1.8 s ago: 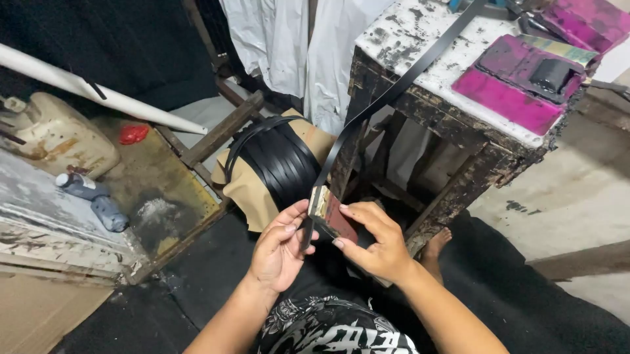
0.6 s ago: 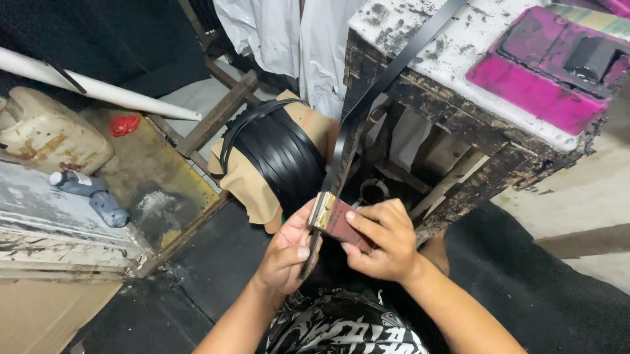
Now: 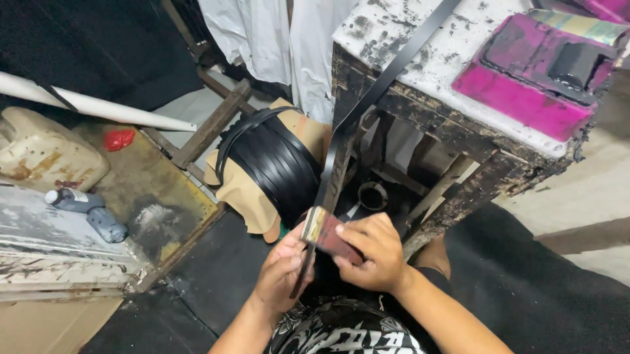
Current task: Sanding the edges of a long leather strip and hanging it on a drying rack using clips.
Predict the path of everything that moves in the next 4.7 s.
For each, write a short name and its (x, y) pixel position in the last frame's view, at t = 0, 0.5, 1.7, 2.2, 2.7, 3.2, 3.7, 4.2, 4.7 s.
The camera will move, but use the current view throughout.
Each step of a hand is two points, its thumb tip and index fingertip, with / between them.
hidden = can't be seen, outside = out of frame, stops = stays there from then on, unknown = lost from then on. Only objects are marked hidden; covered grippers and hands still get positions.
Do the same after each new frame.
long black leather strip: (356, 111) (360, 118) (377, 142) (369, 135) (367, 158) (357, 160) (369, 165) (355, 164) (349, 164)
reddish-brown sanding block: (331, 234) (320, 265) (321, 288) (353, 226) (337, 255) (359, 221) (333, 259) (357, 218) (328, 279)
left hand: (302, 256)/(315, 217) (309, 249)/(314, 211) (304, 269)/(322, 223) (312, 261)/(325, 235) (315, 264)/(327, 220) (311, 271)/(325, 229) (309, 282)/(332, 239) (315, 263)/(328, 226) (316, 259)/(328, 217)
right hand: (335, 254)/(340, 230) (335, 282)/(329, 265) (337, 303)/(331, 282) (353, 246)/(364, 223) (351, 269)/(347, 256) (360, 238)/(369, 217) (348, 269)/(343, 256) (365, 237)/(369, 217) (345, 293)/(342, 272)

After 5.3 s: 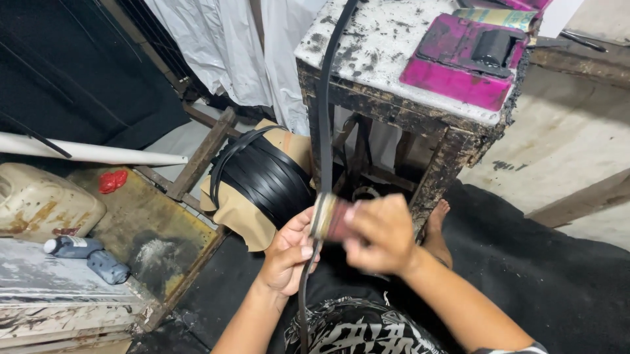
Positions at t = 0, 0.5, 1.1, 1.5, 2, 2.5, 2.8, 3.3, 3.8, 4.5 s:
long black leather strip: (326, 169) (327, 172) (327, 168) (332, 156) (330, 156) (333, 177) (333, 177) (333, 171) (330, 170) (326, 170)
reddish-brown sanding block: (337, 219) (321, 275) (320, 273) (350, 207) (348, 211) (329, 256) (328, 259) (328, 247) (339, 221) (324, 255)
left hand: (312, 248)/(322, 209) (305, 251)/(321, 212) (307, 260)/(319, 223) (309, 263)/(323, 223) (318, 249)/(326, 203) (315, 250)/(324, 213) (316, 255)/(324, 218) (307, 263)/(319, 222) (305, 268)/(321, 231) (305, 255)/(314, 217)
right hand: (349, 233)/(347, 216) (342, 289)/(336, 267) (344, 285)/(334, 264) (358, 225)/(362, 200) (355, 230)/(360, 207) (348, 275)/(343, 250) (347, 275)/(342, 253) (348, 264)/(344, 241) (355, 239)/(352, 214) (343, 272)/(340, 250)

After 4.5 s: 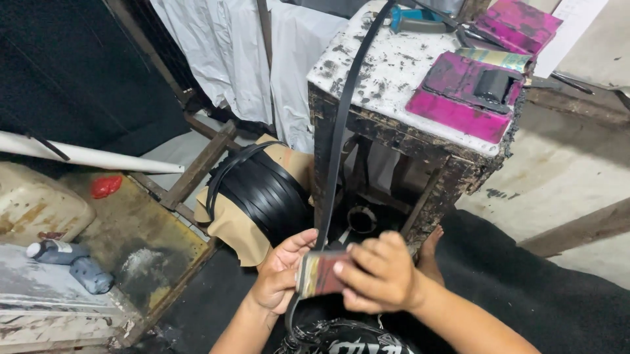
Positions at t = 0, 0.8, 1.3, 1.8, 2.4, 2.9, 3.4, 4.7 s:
long black leather strip: (330, 189) (342, 186) (330, 193) (330, 196) (332, 193) (333, 188) (328, 192) (329, 198)
reddish-brown sanding block: (326, 273) (347, 223) (324, 270) (333, 252) (321, 277) (343, 222) (316, 288) (325, 274)
left hand: (305, 273)/(316, 234) (308, 287)/(319, 247) (308, 249)/(311, 232) (304, 264)/(317, 228) (297, 278)/(316, 239) (307, 266)/(320, 230) (301, 267)/(316, 231) (308, 255)/(315, 247)
right hand: (345, 291)/(342, 269) (353, 245)/(360, 218) (342, 288)/(339, 263) (349, 272)/(349, 247) (343, 292)/(337, 269) (355, 242)/(358, 217) (337, 304)/(329, 279) (342, 292)/(339, 269)

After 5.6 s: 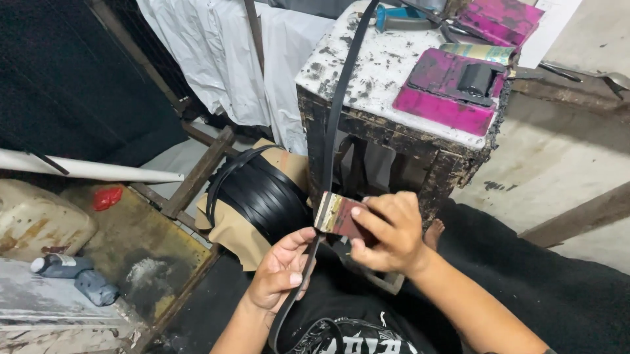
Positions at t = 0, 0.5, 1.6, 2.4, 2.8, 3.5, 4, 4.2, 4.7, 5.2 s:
long black leather strip: (327, 187) (323, 196) (323, 199) (331, 185) (321, 197) (328, 191) (322, 202) (333, 186) (328, 193) (326, 202)
reddish-brown sanding block: (343, 216) (315, 285) (318, 285) (353, 212) (338, 239) (339, 224) (312, 294) (343, 216) (332, 228) (323, 260)
right hand: (354, 236)/(357, 211) (335, 301)/(328, 279) (340, 304)/(331, 280) (364, 228)/(366, 206) (353, 261)/(349, 240) (355, 242)/(355, 220) (336, 309)/(327, 287) (355, 234)/(355, 210) (351, 247)/(349, 222) (341, 274)/(338, 254)

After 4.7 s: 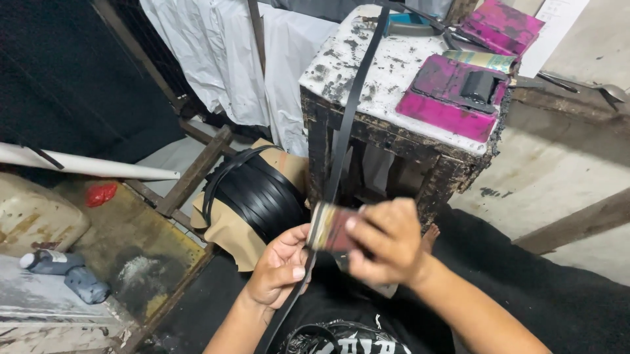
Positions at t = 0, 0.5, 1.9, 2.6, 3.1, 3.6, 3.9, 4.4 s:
long black leather strip: (331, 195) (329, 204) (338, 203) (332, 187) (326, 207) (329, 206) stops
reddish-brown sanding block: (335, 229) (325, 261) (336, 239) (350, 215) (339, 249) (335, 250) (337, 243) (321, 287)
left hand: (304, 269)/(320, 230) (296, 278)/(314, 233) (310, 262)/(320, 244) (299, 270)/(316, 232) (298, 275)/(314, 239) (303, 276)/(321, 237) (304, 280)/(324, 246) (309, 266)/(320, 238)
right hand: (353, 249)/(352, 224) (342, 275)/(340, 256) (354, 257)/(353, 234) (359, 233)/(365, 212) (354, 267)/(355, 243) (351, 270)/(350, 245) (355, 263)/(353, 238) (341, 302)/(334, 279)

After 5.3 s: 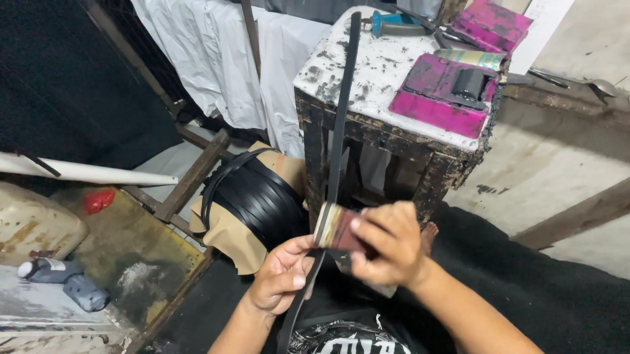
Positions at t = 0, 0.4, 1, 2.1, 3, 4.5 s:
long black leather strip: (332, 195) (330, 199) (332, 191) (329, 203) (326, 211) (322, 228)
reddish-brown sanding block: (342, 229) (333, 240) (346, 222) (346, 219) (326, 260) (345, 228)
left hand: (304, 279)/(322, 242) (307, 267)/(322, 225) (304, 269)/(321, 228) (305, 272)/(318, 232) (297, 272)/(316, 230) (304, 270)/(319, 226)
right hand: (353, 251)/(355, 224) (349, 259)/(348, 234) (354, 240)/(359, 217) (357, 238)/(361, 214) (342, 275)/(341, 256) (357, 244)/(358, 222)

